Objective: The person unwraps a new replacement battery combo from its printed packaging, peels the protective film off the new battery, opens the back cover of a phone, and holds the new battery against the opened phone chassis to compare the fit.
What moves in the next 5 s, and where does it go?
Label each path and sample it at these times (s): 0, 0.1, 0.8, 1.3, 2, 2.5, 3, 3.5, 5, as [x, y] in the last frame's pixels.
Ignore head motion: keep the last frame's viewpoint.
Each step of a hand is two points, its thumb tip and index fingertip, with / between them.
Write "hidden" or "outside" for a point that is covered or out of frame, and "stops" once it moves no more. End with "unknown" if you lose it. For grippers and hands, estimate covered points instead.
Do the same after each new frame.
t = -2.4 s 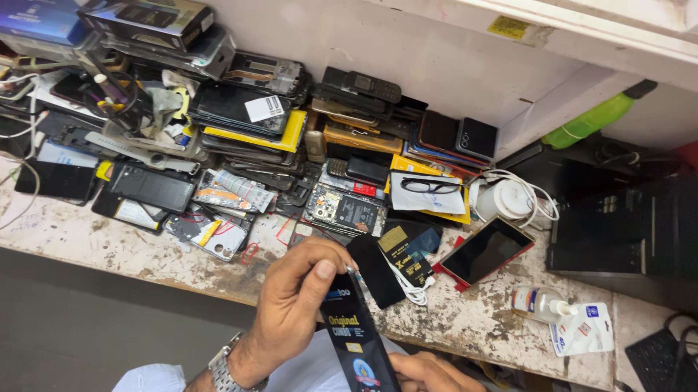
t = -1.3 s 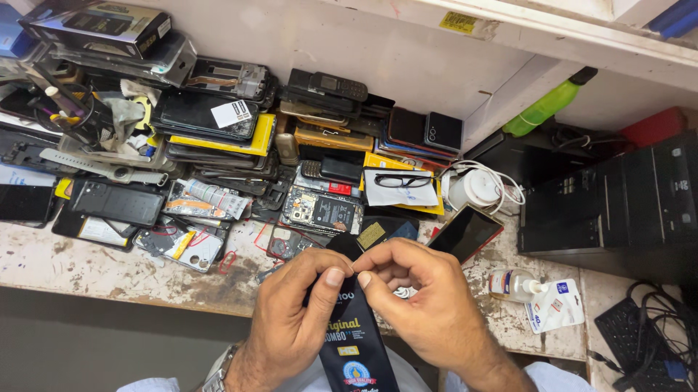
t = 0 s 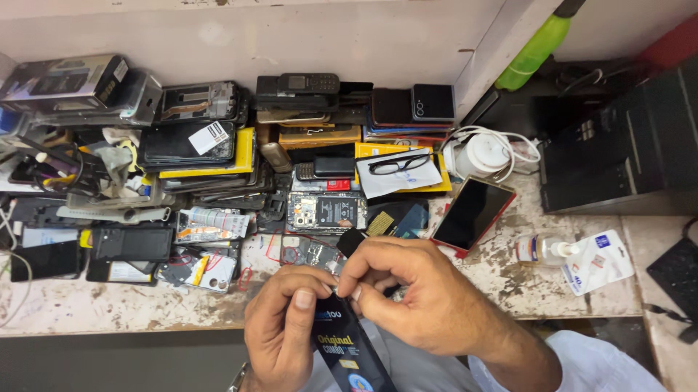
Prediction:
phone with Meetoo Original Combo screen: [347, 354] [346, 353] [320, 351] [313, 352] [328, 355] [320, 353] [334, 346] [346, 348] [348, 350]
dark Super X plastic sheet with gold print: [383, 225] [383, 225] [383, 225] [383, 225] [408, 240] [389, 230] [412, 215] [419, 278] [443, 285]
plain black phone-shaped sheet: [351, 242] [351, 242] [351, 242] [370, 263] [374, 257] [346, 246] stops
left hand: [304, 289]/[320, 291] [301, 290]/[318, 293] [293, 294]/[294, 284] [299, 293]/[296, 283] [315, 294]/[313, 285] [305, 293]/[303, 282] [319, 282]/[320, 277] [342, 292]/[337, 280] [336, 296]/[340, 277]
right hand: [358, 294]/[348, 291] [356, 295]/[346, 292] [408, 263]/[407, 248] [390, 276]/[398, 271] [391, 263]/[397, 257] [387, 225]/[393, 210] [447, 194]/[452, 194] [475, 220]/[483, 205] [384, 294]/[384, 282]

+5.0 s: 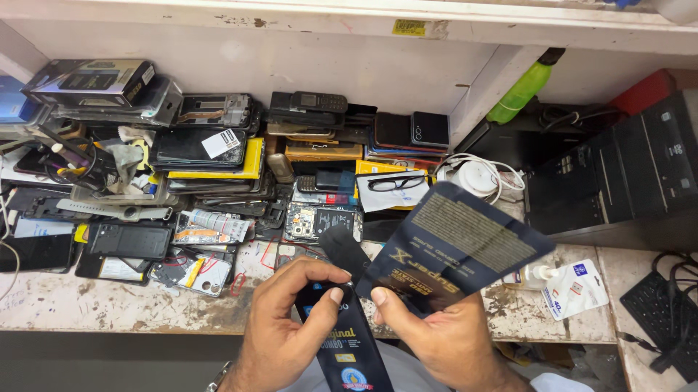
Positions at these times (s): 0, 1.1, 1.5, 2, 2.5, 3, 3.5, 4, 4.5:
phone with Meetoo Original Combo screen: [344, 347] [355, 345] [358, 345] [357, 349] [350, 355] [348, 359] [340, 361] [336, 359] [336, 356]
dark Super X plastic sheet with gold print: [447, 256] [403, 296] [410, 293] [449, 244] [445, 246] [444, 289] [428, 304] [424, 295] [413, 280]
left hand: [334, 295]/[339, 278] [356, 293]/[358, 270] [361, 292]/[362, 271] [356, 294]/[356, 274] [346, 304]/[348, 285] [336, 321]/[337, 306] [328, 321]/[329, 310] [324, 320]/[328, 311] [317, 318]/[324, 308]
right hand: [379, 297]/[380, 286] [385, 292]/[388, 277] [388, 289]/[396, 275] [385, 289]/[388, 279] [377, 301]/[381, 298] [369, 328]/[373, 317] [361, 333]/[360, 315] [358, 329]/[358, 312] [359, 327]/[359, 302]

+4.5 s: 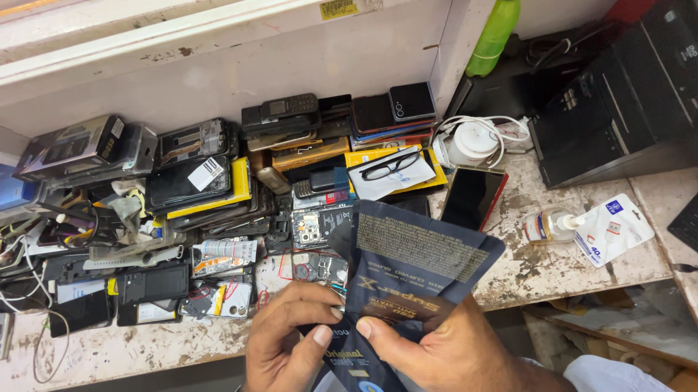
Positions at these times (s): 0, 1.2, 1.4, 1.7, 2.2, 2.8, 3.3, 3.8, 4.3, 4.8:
phone with Meetoo Original Combo screen: [353, 364] [349, 376] [348, 378] [346, 378] [342, 372] [342, 370] [343, 371] [340, 369] [345, 367] [352, 369]
dark Super X plastic sheet with gold print: [412, 272] [409, 326] [414, 300] [406, 280] [406, 302] [401, 287] [399, 285] [411, 331] [430, 265] [415, 312]
left hand: [327, 330]/[332, 318] [326, 342]/[328, 328] [324, 345]/[325, 328] [317, 346]/[318, 331] [319, 347]/[318, 333] [319, 356]/[319, 338] [314, 353]/[317, 333] [296, 350]/[311, 334] [301, 343]/[313, 329] [310, 321]/[324, 315]
right hand: [370, 331]/[364, 306] [356, 353]/[359, 329] [362, 351]/[357, 324] [359, 339]/[355, 307] [355, 341]/[354, 329] [353, 342]/[343, 322] [355, 343]/[348, 321] [365, 349]/[371, 331] [375, 332]/[376, 305] [363, 335]/[367, 317]

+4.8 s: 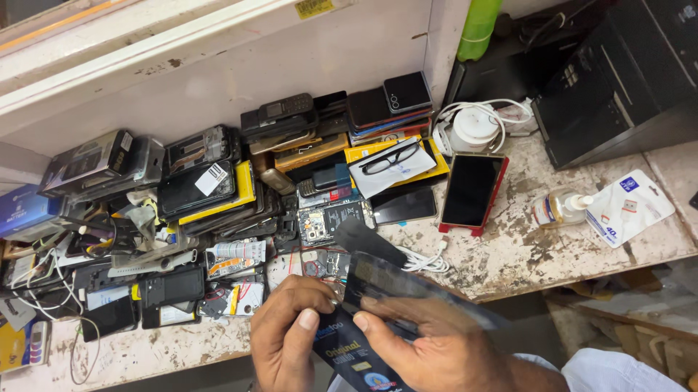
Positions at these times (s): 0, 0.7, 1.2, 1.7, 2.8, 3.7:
phone with Meetoo Original Combo screen: [354, 357] [357, 357] [359, 357] [361, 358] [347, 362] [344, 367]
dark Super X plastic sheet with gold print: [414, 299] [359, 351] [376, 313] [387, 292] [387, 313] [379, 338]
left hand: [310, 313]/[325, 307] [321, 298]/[334, 299] [321, 295]/[335, 300] [317, 294]/[332, 303] [298, 302]/[314, 313] [287, 317]/[305, 325]
right hand: [364, 325]/[367, 306] [377, 355]/[375, 311] [367, 316]/[375, 306] [367, 323]/[370, 312] [378, 361]/[368, 324] outside/[370, 352]

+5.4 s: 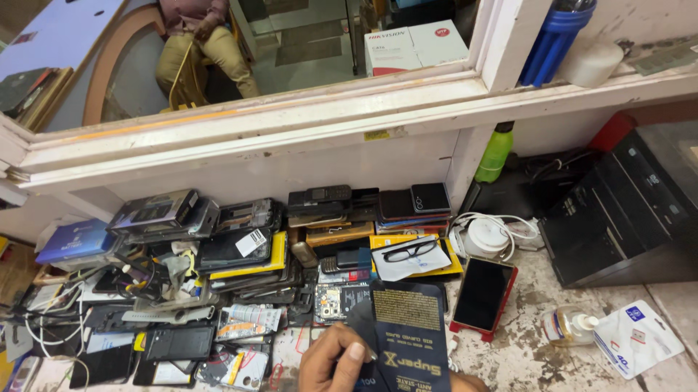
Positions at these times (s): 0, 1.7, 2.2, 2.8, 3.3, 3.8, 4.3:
phone with Meetoo Original Combo screen: [369, 384] hidden outside outside outside outside outside
dark Super X plastic sheet with gold print: hidden hidden hidden [426, 340] [423, 321] [426, 341] [439, 364]

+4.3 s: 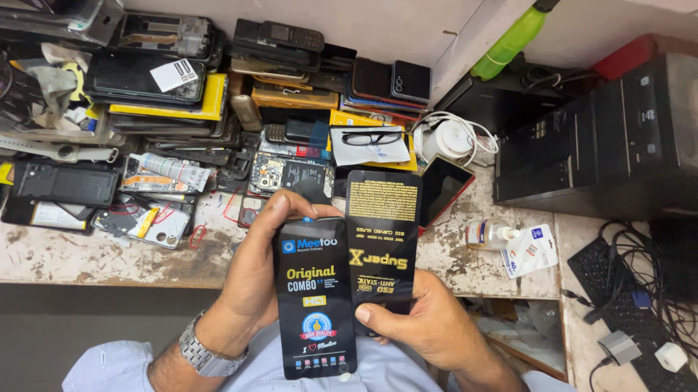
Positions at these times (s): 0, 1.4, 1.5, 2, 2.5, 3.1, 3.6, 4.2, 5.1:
phone with Meetoo Original Combo screen: [314, 297] [302, 297] [292, 294] [270, 308] [284, 305] [331, 308] [343, 315] [351, 328] [357, 313]
dark Super X plastic sheet with gold print: [382, 250] [401, 293] [402, 290] [381, 318] [345, 284] [437, 219] [448, 274] [485, 270] [464, 271]
left hand: [280, 197]/[309, 213] [255, 204]/[277, 219] [235, 204]/[264, 219] [186, 231]/[229, 235] [207, 234]/[250, 238] [259, 222]/[342, 240] [286, 247]/[373, 262] [309, 282]/[387, 278] [349, 221]/[409, 264]
right hand: [363, 312]/[355, 299] [363, 352]/[361, 315] [361, 354]/[360, 318] [344, 363]/[350, 333] [342, 335]/[336, 300] [388, 277]/[390, 253] [404, 288]/[413, 274] [434, 303]/[429, 281] [406, 273]/[404, 253]

